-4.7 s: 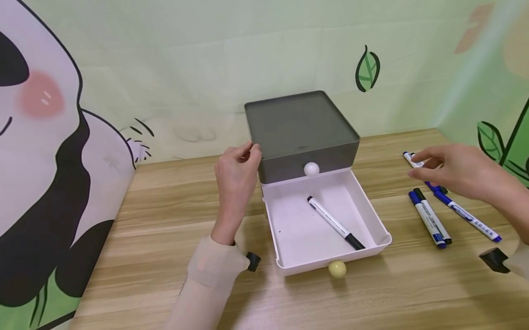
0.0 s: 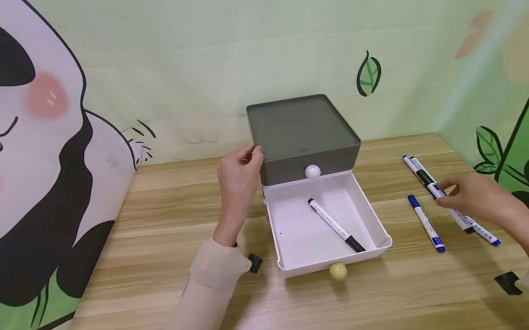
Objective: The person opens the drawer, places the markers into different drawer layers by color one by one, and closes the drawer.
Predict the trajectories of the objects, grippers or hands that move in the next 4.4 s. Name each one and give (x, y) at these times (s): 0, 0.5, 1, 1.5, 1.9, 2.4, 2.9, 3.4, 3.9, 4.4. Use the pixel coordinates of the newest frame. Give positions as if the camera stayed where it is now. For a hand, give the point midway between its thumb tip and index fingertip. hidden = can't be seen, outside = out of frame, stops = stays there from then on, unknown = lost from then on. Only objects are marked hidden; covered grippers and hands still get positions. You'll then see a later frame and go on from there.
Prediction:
thick black-capped whiteboard marker: hidden (436, 186) (424, 182) (399, 185) (373, 195) (347, 206) (330, 211) (326, 213) (313, 234) (313, 234)

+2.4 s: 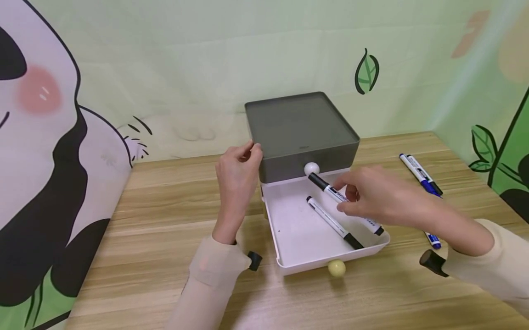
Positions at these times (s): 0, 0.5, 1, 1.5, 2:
thick black-capped whiteboard marker: (345, 204) (328, 209) (325, 211) (311, 232) (311, 232)
right hand: (327, 199) (312, 204) (308, 205) (327, 196) (379, 172)

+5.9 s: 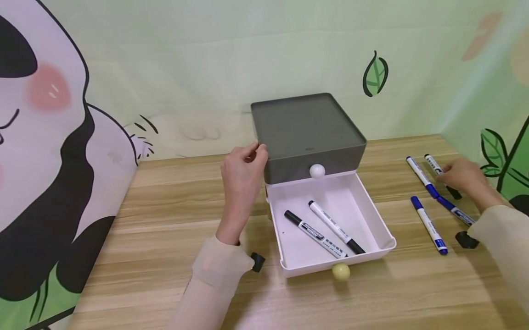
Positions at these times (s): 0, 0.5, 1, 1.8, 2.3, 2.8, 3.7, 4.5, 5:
thick black-capped whiteboard marker: hidden hidden (441, 167) (426, 169) (413, 182) (396, 198) (371, 205) (351, 219) (351, 219)

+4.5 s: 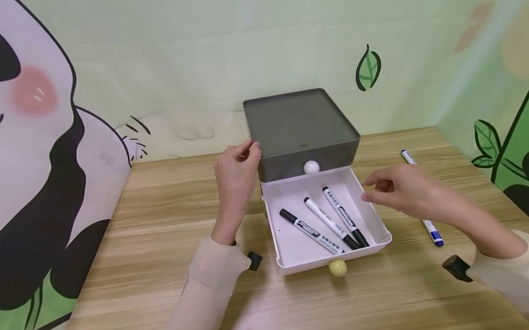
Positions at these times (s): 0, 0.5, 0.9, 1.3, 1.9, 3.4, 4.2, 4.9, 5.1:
white drawer with yellow knob: (325, 222) (325, 222) (325, 222) (325, 222) (325, 222) (325, 221) (322, 215) (317, 202) (316, 199)
right hand: (352, 191) (361, 192) (361, 206) (354, 227) (343, 256) (323, 260) (321, 251) (313, 229) (312, 224)

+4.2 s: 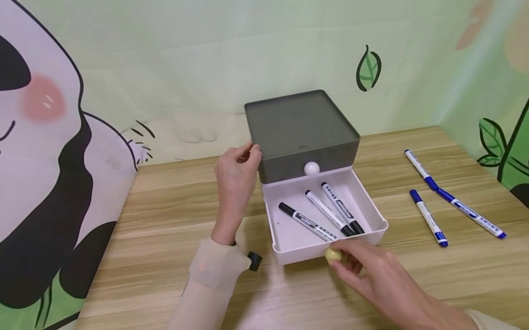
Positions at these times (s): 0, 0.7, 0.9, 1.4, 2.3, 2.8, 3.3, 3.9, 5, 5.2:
white drawer with yellow knob: (323, 215) (318, 203) (317, 200) (316, 196) (311, 192) (309, 189) stops
right hand: (322, 251) (314, 230) (313, 225) (310, 216) (305, 202) (303, 196) (301, 193) (301, 190) (307, 203) (304, 205)

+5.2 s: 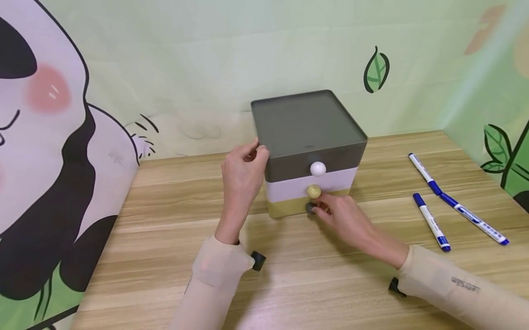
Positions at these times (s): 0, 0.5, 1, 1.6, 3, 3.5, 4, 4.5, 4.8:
yellow drawer with dark knob: (310, 204) (310, 204) (310, 205) (314, 212) (321, 228) (323, 233) stops
right hand: (307, 205) (303, 206) (302, 207) (308, 221) (321, 252) (321, 265) (322, 271) (324, 273) (329, 271)

